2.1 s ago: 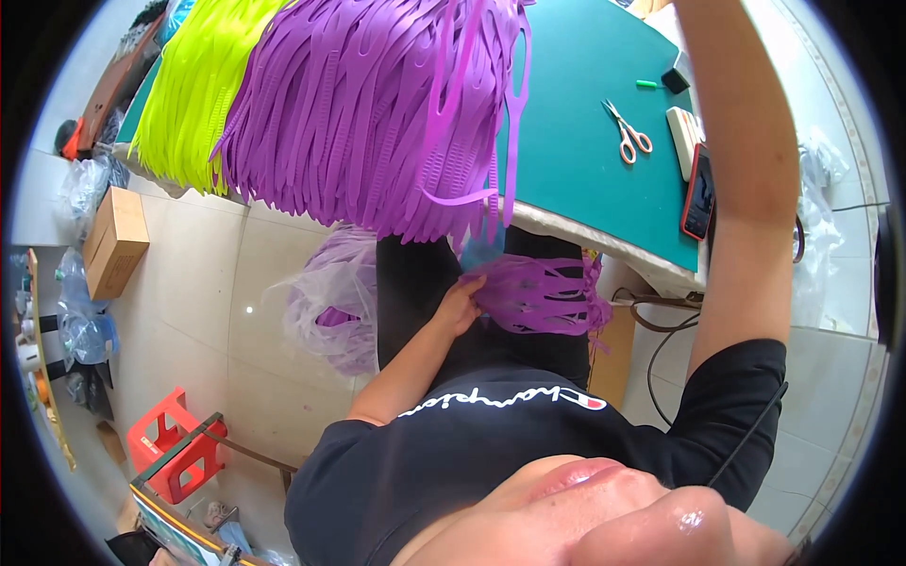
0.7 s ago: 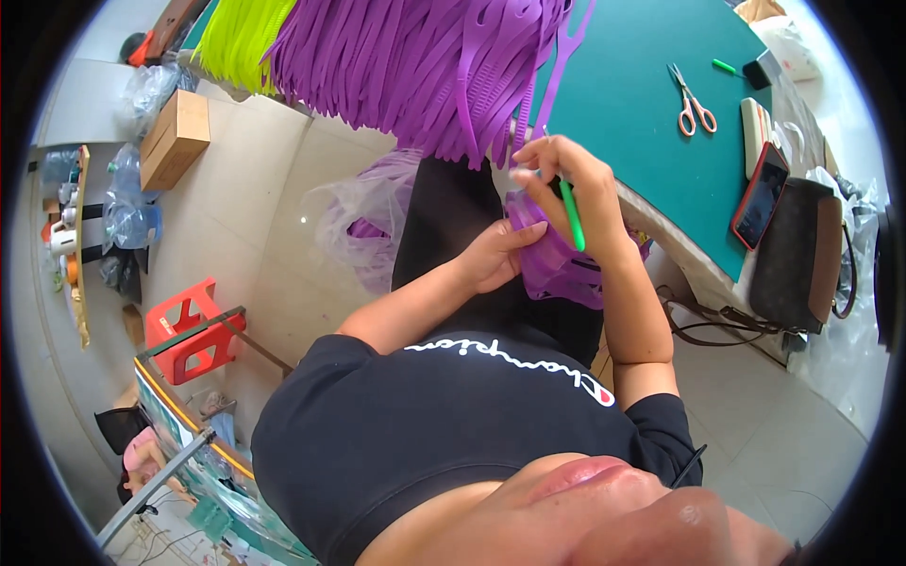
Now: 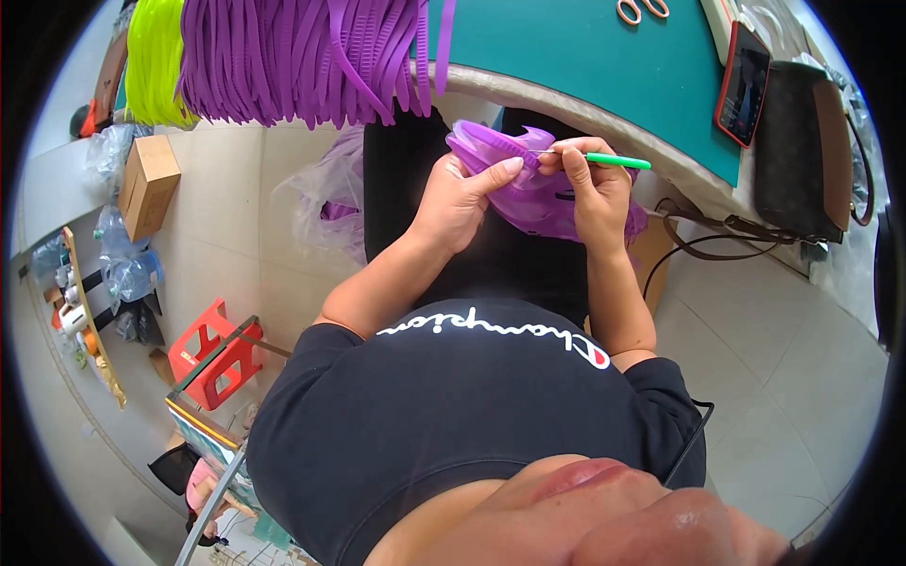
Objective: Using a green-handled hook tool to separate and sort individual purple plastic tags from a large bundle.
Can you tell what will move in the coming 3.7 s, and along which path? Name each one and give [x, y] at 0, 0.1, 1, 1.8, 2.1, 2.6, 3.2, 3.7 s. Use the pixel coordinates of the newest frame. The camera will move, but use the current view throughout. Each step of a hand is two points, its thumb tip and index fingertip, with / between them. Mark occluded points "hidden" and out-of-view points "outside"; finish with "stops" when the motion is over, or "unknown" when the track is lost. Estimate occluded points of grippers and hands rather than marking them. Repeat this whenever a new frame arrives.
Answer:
green-handled tool: [609, 160] [610, 162] [716, 131] [574, 226] [634, 190] [656, 232] hidden hidden
purple molded strap bundle: [538, 198] [537, 199] [599, 202] [521, 190] [542, 190] [533, 188] [524, 189] [541, 186]
purple slotted strap: [493, 143] [493, 143] [585, 239] [508, 145] [525, 152] [551, 217] [766, 265] hidden
left hand: [515, 160]/[520, 150] [516, 159]/[520, 149] [534, 281]/[541, 271] [513, 146]/[515, 152] [514, 152]/[515, 147] [506, 165]/[479, 114] [442, 149]/[430, 126] [467, 166]/[481, 140]
right hand: [568, 151]/[556, 148] [571, 153]/[558, 149] [677, 113]/[670, 106] [544, 187]/[542, 176] [576, 169]/[576, 168] [602, 237]/[637, 233] [854, 342]/[849, 335] unknown

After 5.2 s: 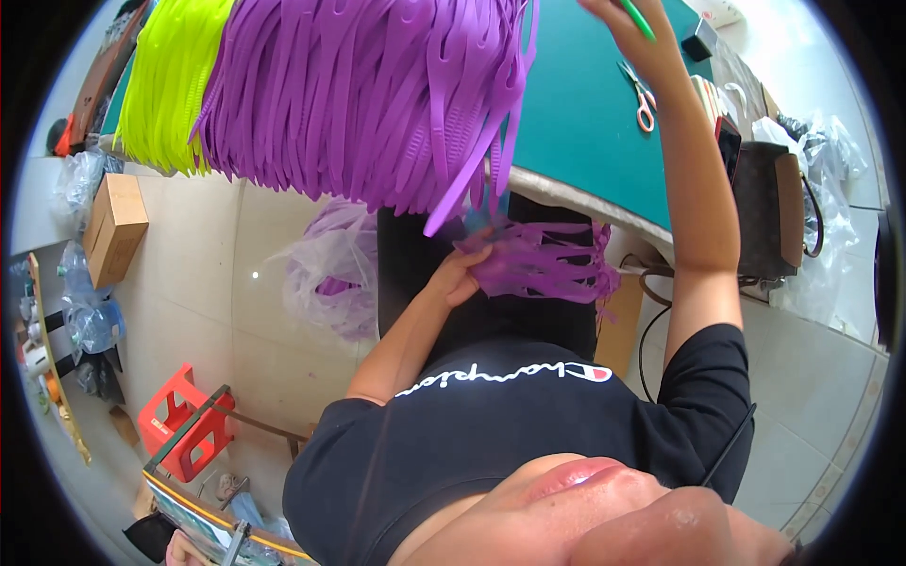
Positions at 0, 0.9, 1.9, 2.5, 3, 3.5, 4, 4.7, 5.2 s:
green-handled tool: [634, 14] [610, 254] [685, 243] [570, 298] [557, 290] [596, 274] [589, 296] [671, 302] [720, 306]
purple molded strap bundle: [538, 263] [545, 279] [582, 273] [538, 242] [532, 242] [535, 258] [565, 248] [534, 237] [540, 237]
purple slotted strap: hidden [510, 255] [562, 320] [513, 243] [514, 245] [520, 252] [525, 254] [623, 282] [628, 260]
left hand: [489, 248]/[498, 228] [545, 274]/[530, 230] [553, 345]/[564, 300] [510, 232]/[508, 230] [512, 236]/[505, 236] [522, 267]/[515, 241] [546, 283]/[519, 215] [491, 243]/[454, 203] [471, 235]/[465, 200]
right hand: [591, 0]/outside [578, 257]/[567, 259] [662, 209]/[658, 205] [533, 274]/[538, 263] [535, 265]/[535, 256] [552, 272]/[581, 269] [551, 273]/[576, 281] [730, 318]/[725, 314] [721, 289]/[723, 290]

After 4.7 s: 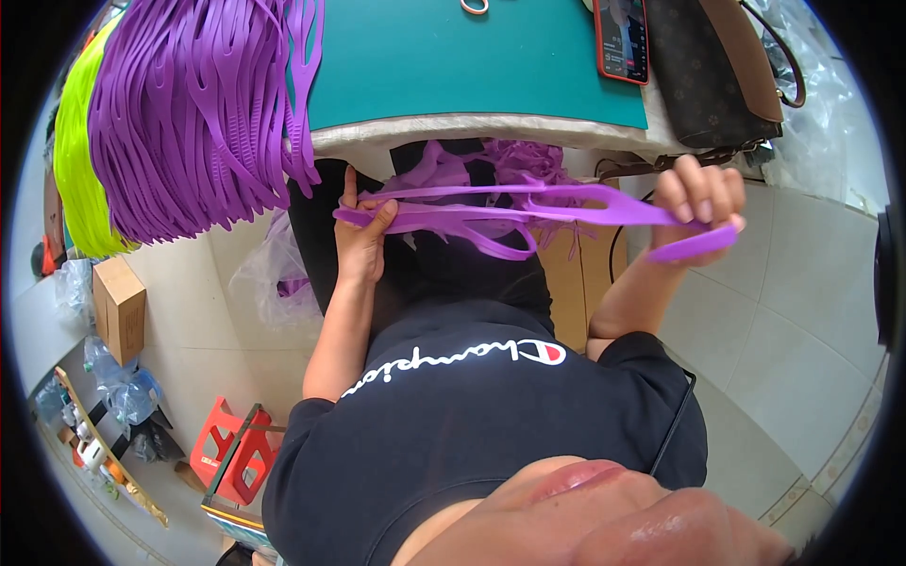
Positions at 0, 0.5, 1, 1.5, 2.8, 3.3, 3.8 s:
green-handled tool: [631, 225] [713, 216] [728, 249] [741, 265] [522, 205] [505, 241] [503, 238]
purple molded strap bundle: [453, 177] [446, 178] [441, 186] [454, 195] [455, 174] stops
purple slotted strap: [559, 207] [545, 177] [519, 200] [573, 213] [433, 212] stops
left hand: [396, 204]/[354, 173] [352, 211]/[348, 170] [320, 204]/[320, 186] [349, 220]/[359, 227] [404, 183]/[416, 186] [414, 185]/[410, 182] [414, 185]/[403, 186]
right hand: [734, 234]/[727, 224] [708, 189]/[715, 189] [737, 210]/[737, 223] [731, 204]/[741, 215] [457, 204]/[461, 193] [447, 219]/[451, 205] [443, 215]/[445, 201]

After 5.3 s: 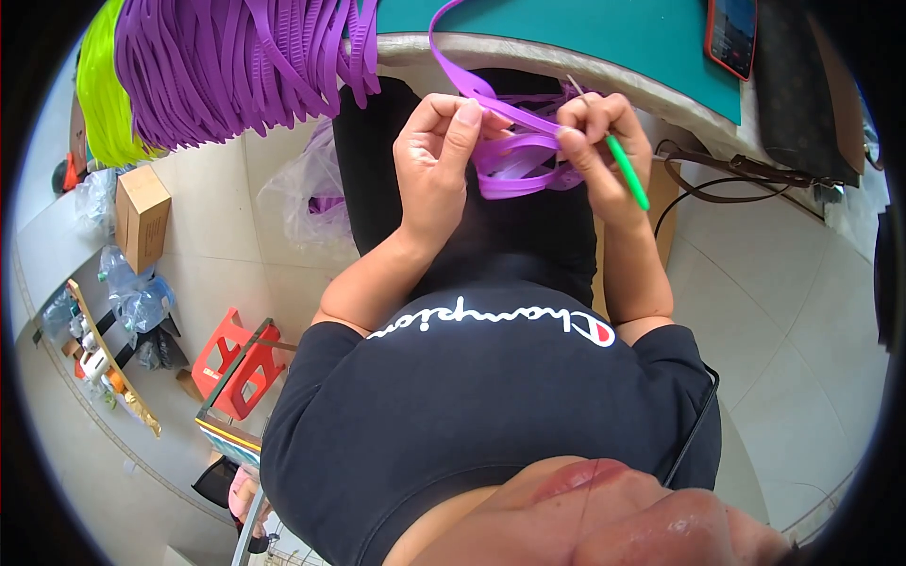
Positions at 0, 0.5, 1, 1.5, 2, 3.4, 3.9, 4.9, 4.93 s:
green-handled tool: [621, 164] [623, 181] [670, 184] [652, 209] [615, 210] outside [647, 117] [612, 208] [612, 214]
purple molded strap bundle: [545, 108] [545, 108] [545, 108] [545, 108] [545, 108] [545, 108] [545, 108] [529, 128] [527, 128]
purple slotted strap: [521, 134] [538, 149] [571, 181] [577, 161] [568, 153] [462, 63] outside hidden hidden
left hand: [475, 107]/[477, 111] [520, 143]/[529, 104] [566, 177]/[570, 175] [564, 156]/[567, 146] [558, 163]/[559, 145] [431, 181]/[443, 167] [268, 27]/outside [466, 138]/[465, 140] [472, 147]/[469, 144]
right hand: [563, 135]/[590, 136] [565, 144]/[593, 153] [627, 137]/[626, 113] [607, 178]/[604, 171] [581, 168]/[580, 168] outside unknown

